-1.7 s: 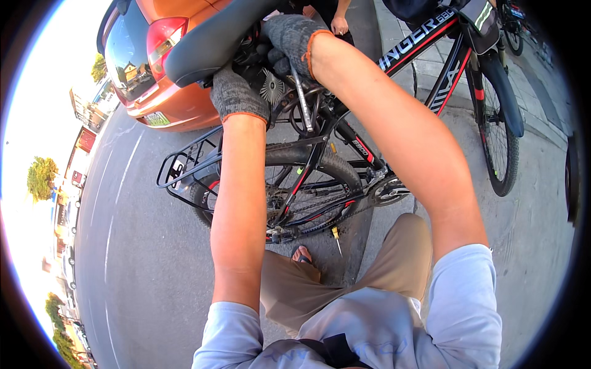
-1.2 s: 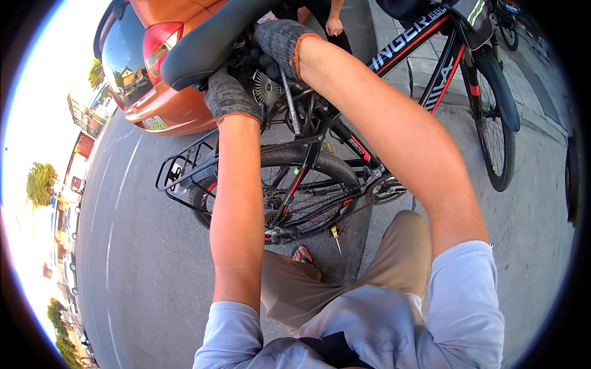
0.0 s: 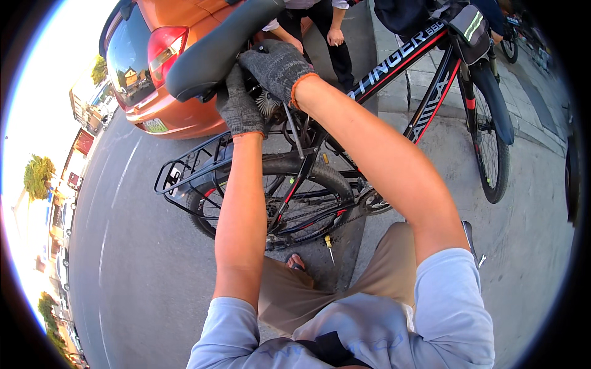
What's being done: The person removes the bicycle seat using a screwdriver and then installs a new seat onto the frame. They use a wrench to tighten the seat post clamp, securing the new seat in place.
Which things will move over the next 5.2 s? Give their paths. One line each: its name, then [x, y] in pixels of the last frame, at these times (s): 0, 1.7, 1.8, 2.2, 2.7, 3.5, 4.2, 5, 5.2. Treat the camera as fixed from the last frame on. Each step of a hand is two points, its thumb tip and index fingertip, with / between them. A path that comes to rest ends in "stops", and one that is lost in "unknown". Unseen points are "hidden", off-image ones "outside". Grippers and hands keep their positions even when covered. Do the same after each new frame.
wide black bicycle saddle: [216, 54] [219, 53] [219, 52] [213, 54] [225, 54] [236, 49] [233, 52] [241, 48] [241, 52]
long L-shaped hex key: [292, 127] [323, 83] [322, 82] [323, 85] [335, 70] [334, 78] [327, 80] [384, 204] [373, 250]
left hand: [230, 63]/[234, 60] [226, 68]/[241, 57] [224, 66]/[239, 53] [234, 61]/[242, 46] [244, 63]/[241, 52] [243, 64]/[249, 52] [244, 67]/[248, 59] [238, 64]/[248, 59] [235, 65]/[249, 56]
right hand: [243, 58]/[249, 57] [247, 52]/[244, 44] [246, 49]/[245, 44] [243, 54]/[250, 49] outside/[281, 17] [288, 5]/[299, 22] [286, 5]/[297, 26] [362, 144]/[365, 155] [355, 204]/[358, 211]

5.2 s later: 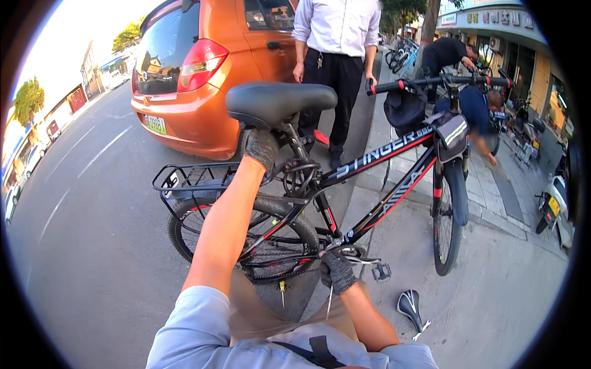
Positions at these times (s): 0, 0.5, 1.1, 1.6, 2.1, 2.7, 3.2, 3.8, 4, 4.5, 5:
wide black bicycle saddle: [275, 102] [280, 102] [275, 113] [273, 109] [271, 110] [272, 110] [275, 108] [277, 104] [274, 103] [257, 103] [252, 102]
long L-shaped hex key: [331, 293] [325, 316] [318, 255] [347, 119] [346, 115] [348, 115] [362, 127] [366, 151] [354, 160] [315, 187] [313, 229]
left hand: [267, 111]/[278, 108] [278, 116]/[285, 112] [291, 123]/[291, 116] [285, 109]/[297, 103] [274, 114]/[284, 107] [281, 115]/[291, 108] [286, 115]/[294, 109] [294, 119]/[294, 109] [281, 111]/[290, 105] [263, 103]/[281, 103] [262, 104]/[281, 107]
right hand: [323, 253]/[324, 260] [308, 285]/[302, 293] [308, 251]/[313, 261] [336, 99]/[335, 92] [328, 93]/[330, 89] [327, 98]/[330, 92] [355, 93]/[348, 96] [363, 127]/[355, 131] [358, 144]/[356, 140] [309, 184]/[309, 176] [302, 241]/[306, 220]

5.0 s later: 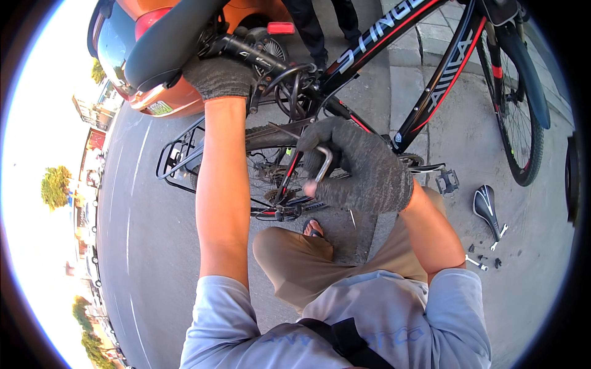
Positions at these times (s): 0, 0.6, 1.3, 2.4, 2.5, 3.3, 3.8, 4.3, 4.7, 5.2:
wide black bicycle saddle: [171, 42] [168, 42] [168, 41] [183, 40] [184, 39] [179, 40] [181, 41] [183, 33] [195, 34] [195, 35]
long L-shaped hex key: [323, 161] [280, 107] [246, 88] [246, 89] [246, 87] [246, 95] [249, 99] [254, 97] [262, 88] [270, 94]
left hand: [184, 34]/[214, 21] [186, 35]/[207, 17] [177, 38]/[201, 18] [176, 40]/[206, 21] [175, 40]/[206, 22] [172, 39]/[204, 19] [180, 53]/[206, 31] [180, 47]/[205, 22] [190, 40]/[221, 23] [195, 35]/[220, 23]
right hand: [309, 188]/[308, 151] [305, 144]/[293, 146] [272, 121]/[270, 112] [267, 117]/[269, 116] [265, 113]/[269, 111] [268, 125]/[268, 118] [282, 127]/[276, 120] [291, 141]/[283, 144] [304, 121]/[291, 130] [289, 131]/[300, 142]

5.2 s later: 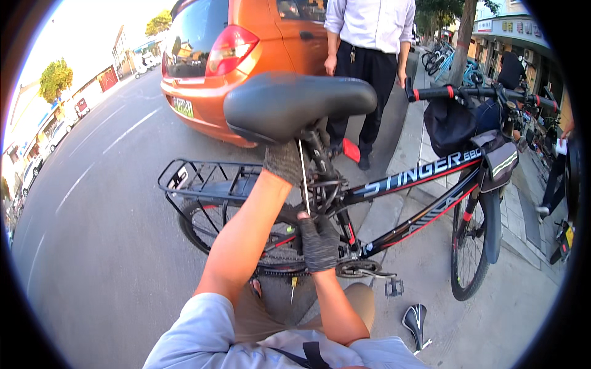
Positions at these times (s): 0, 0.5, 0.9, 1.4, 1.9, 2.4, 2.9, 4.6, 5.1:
left hand: [293, 108]/[313, 112] [291, 108]/[312, 110] [290, 104]/[313, 108] [291, 105]/[315, 107] [289, 104]/[313, 104] [290, 108]/[313, 113] [286, 107]/[308, 108] [286, 101]/[314, 101] [282, 102]/[309, 103]
right hand: [304, 215]/[305, 225] [304, 208]/[297, 229] [306, 218]/[319, 227] [318, 204]/[313, 224] [321, 212]/[305, 214] [309, 214]/[302, 224] [304, 220]/[312, 219] [310, 220]/[314, 216] [303, 216]/[302, 212]

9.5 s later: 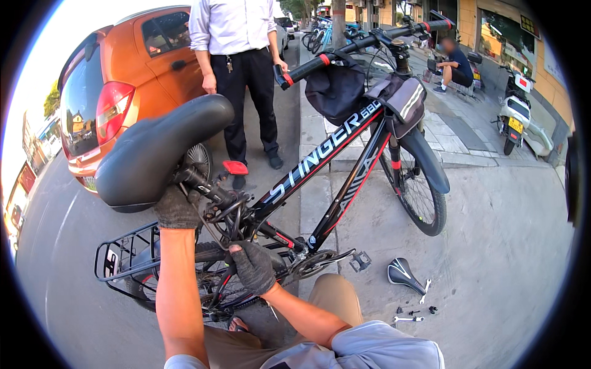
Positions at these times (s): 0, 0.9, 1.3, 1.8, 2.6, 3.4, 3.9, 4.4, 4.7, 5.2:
left hand: [155, 158]/[176, 150] [164, 153]/[182, 144] [168, 154]/[188, 144] [170, 154]/[188, 147] [164, 156]/[189, 146] [146, 164]/[172, 143] [159, 152]/[185, 133] [163, 156]/[181, 143] [163, 151]/[184, 141] [155, 157]/[174, 142]

